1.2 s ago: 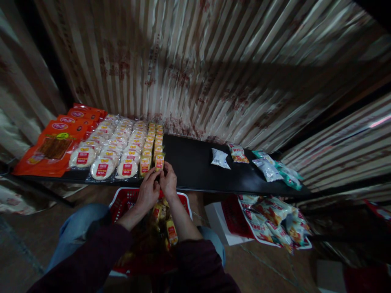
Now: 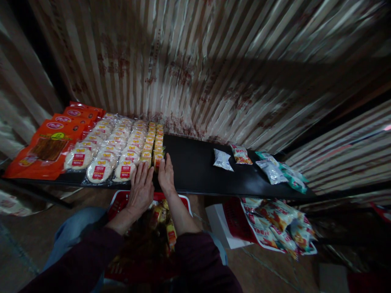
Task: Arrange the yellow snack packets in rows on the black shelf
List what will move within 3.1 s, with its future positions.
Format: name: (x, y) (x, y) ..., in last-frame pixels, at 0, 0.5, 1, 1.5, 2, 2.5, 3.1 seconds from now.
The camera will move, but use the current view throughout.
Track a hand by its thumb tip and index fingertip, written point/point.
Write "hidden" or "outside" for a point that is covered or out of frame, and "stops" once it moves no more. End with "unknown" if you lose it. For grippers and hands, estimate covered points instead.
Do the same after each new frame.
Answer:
left hand: (150, 184)/(154, 168) (150, 184)/(155, 167) (156, 179)/(162, 167) (158, 176)/(162, 165) stops
right hand: (164, 160)/(166, 155) (161, 157)/(164, 153) (169, 149)/(166, 146) (166, 148)/(165, 146) (169, 142)/(166, 141) (170, 139)/(167, 138) (169, 134)/(164, 134)

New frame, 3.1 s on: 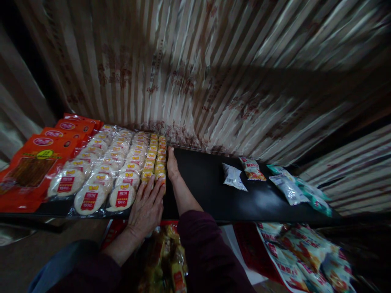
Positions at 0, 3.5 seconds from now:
left hand: (162, 202)/(166, 186) (154, 282)/(157, 273)

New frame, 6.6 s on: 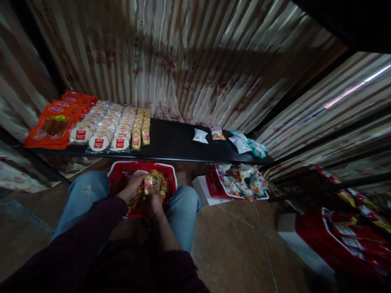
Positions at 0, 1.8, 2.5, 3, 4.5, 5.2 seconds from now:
yellow snack packet: (148, 184) (146, 180) (144, 182) (147, 180) (151, 144) (147, 140)
left hand: (147, 177)/(147, 176) (146, 185)/(146, 182) (142, 185)/(143, 182) (146, 185)/(145, 182) (145, 153)/(149, 148) (144, 150)/(148, 144)
right hand: (151, 185)/(147, 186) (149, 188)/(151, 184) (153, 186)/(151, 182) (151, 186)/(150, 183) (148, 150)/(151, 145) (147, 148)/(150, 142)

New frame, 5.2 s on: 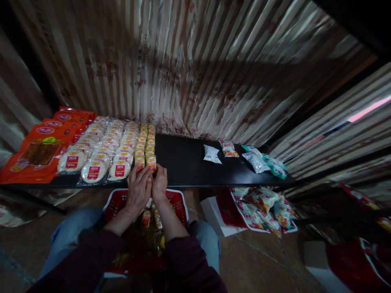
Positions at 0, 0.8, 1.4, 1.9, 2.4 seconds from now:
right hand: (152, 173)/(155, 164) (156, 159)/(154, 155) (160, 155)/(158, 152) (157, 148)/(154, 145) (159, 150)/(157, 147)

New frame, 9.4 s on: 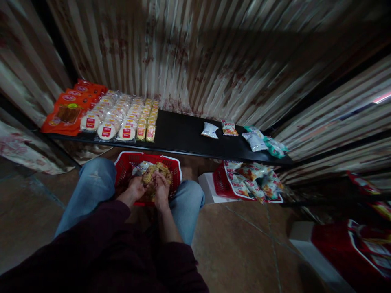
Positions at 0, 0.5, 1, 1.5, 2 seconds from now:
yellow snack packet: (148, 176) (149, 178) (154, 173) (160, 175) (168, 159)
left hand: (146, 178)/(148, 175) (147, 179)/(148, 176) (151, 178)/(149, 175) (156, 181)/(158, 175) (161, 163)/(165, 161)
right hand: (157, 176)/(155, 173) (154, 178)/(153, 175) (155, 177)/(152, 178) (160, 177)/(159, 176) (169, 160)/(170, 159)

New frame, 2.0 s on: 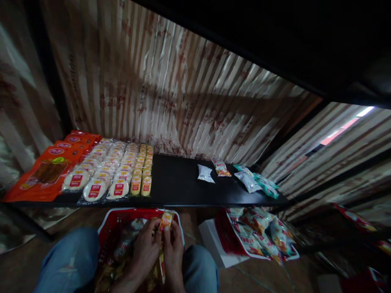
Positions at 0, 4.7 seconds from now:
yellow snack packet: (166, 221) (157, 156)
left hand: (158, 230)/(163, 223) (164, 219)/(165, 208)
right hand: (167, 226)/(167, 220) (162, 213)/(158, 202)

